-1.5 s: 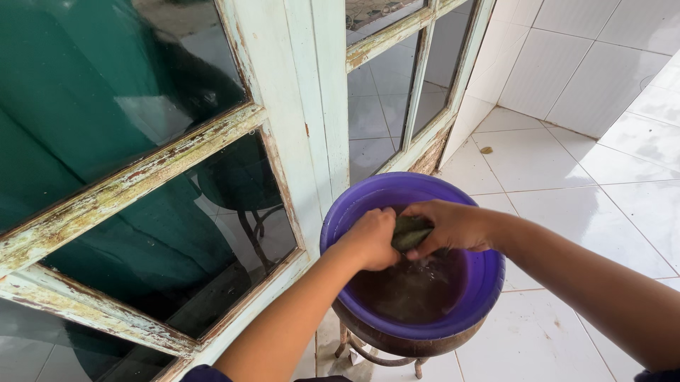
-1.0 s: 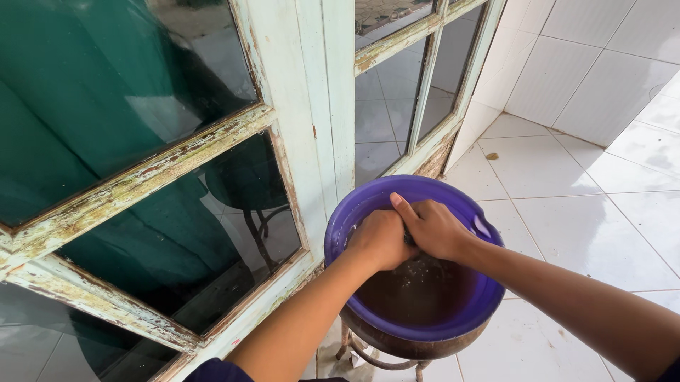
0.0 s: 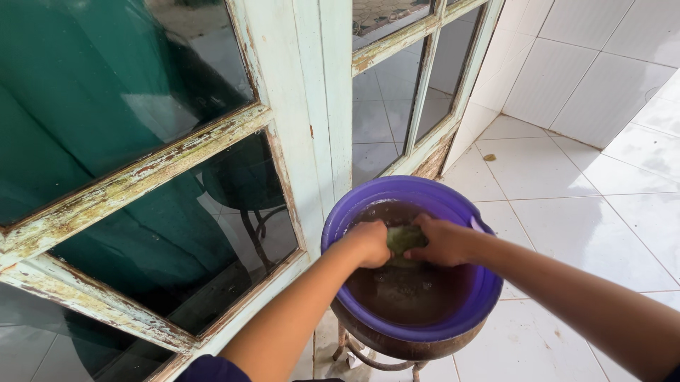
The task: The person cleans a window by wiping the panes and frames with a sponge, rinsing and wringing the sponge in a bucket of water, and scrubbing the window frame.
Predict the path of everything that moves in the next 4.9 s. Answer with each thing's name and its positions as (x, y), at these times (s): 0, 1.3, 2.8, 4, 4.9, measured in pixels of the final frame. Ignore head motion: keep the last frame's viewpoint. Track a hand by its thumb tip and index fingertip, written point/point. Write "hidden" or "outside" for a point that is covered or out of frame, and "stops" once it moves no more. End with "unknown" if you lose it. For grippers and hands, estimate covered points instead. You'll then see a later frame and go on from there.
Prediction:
olive green sponge: (404, 240) (404, 235) hidden hidden (288, 216)
left hand: (393, 252)/(379, 235) (392, 195)/(395, 212) (397, 187)/(403, 203) (396, 187)/(406, 208) (269, 189)/(271, 179)
right hand: (406, 256)/(414, 224) (400, 201)/(406, 210) (394, 245)/(410, 211) (394, 237)/(398, 226) (280, 237)/(291, 203)

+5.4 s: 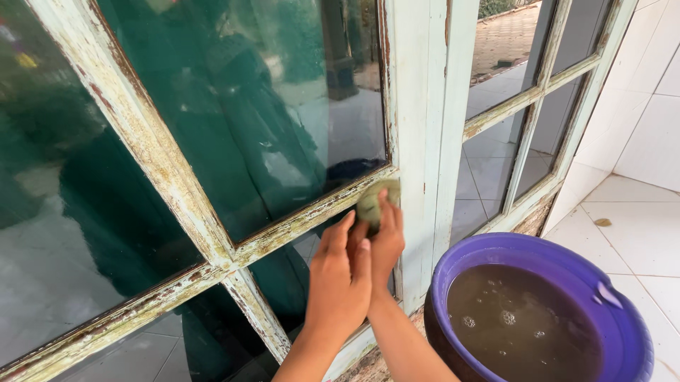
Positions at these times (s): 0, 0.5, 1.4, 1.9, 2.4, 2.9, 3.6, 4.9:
olive green sponge: (376, 203) (380, 205) (383, 199) (375, 200) (374, 213) (370, 209) (355, 211) (257, 268)
left hand: (365, 242)/(353, 214) (378, 233)/(373, 210) (390, 230)/(379, 212) (365, 231)/(366, 205) (365, 240)/(372, 214) (364, 241)/(365, 223) (347, 243)/(349, 220) (263, 301)/(259, 284)
right hand: (368, 213)/(381, 193) (372, 222)/(381, 195) (378, 238)/(386, 209) (382, 203)/(384, 188) (382, 215)/(385, 206) (377, 218)/(385, 198) (363, 216)/(366, 198) (259, 272)/(254, 265)

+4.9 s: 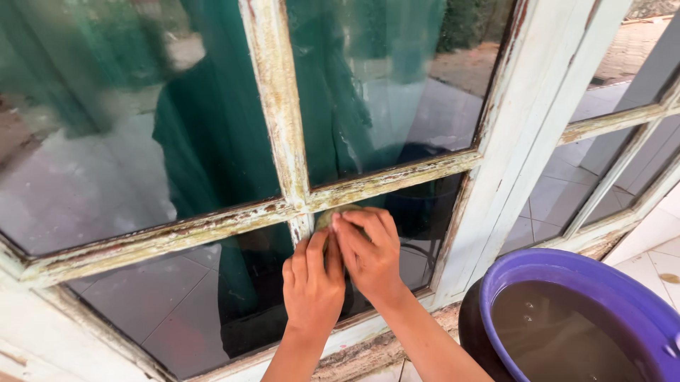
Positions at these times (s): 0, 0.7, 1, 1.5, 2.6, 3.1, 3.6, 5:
olive green sponge: (334, 222) (342, 241) (342, 236) (338, 253) (344, 243) (356, 209) (385, 213) (449, 186)
left hand: (329, 254)/(329, 237) (334, 266)/(333, 251) (336, 266)/(336, 250) (340, 287)/(332, 264) (338, 268)/(338, 252) (350, 233)/(349, 220) (374, 243)/(376, 223) (431, 219)/(438, 197)
right hand: (337, 225)/(336, 216) (345, 248)/(341, 238) (351, 242)/(348, 235) (342, 257)/(339, 250) (353, 257)/(348, 243) (368, 228)/(359, 211) (397, 227)/(390, 213) (426, 221)/(450, 195)

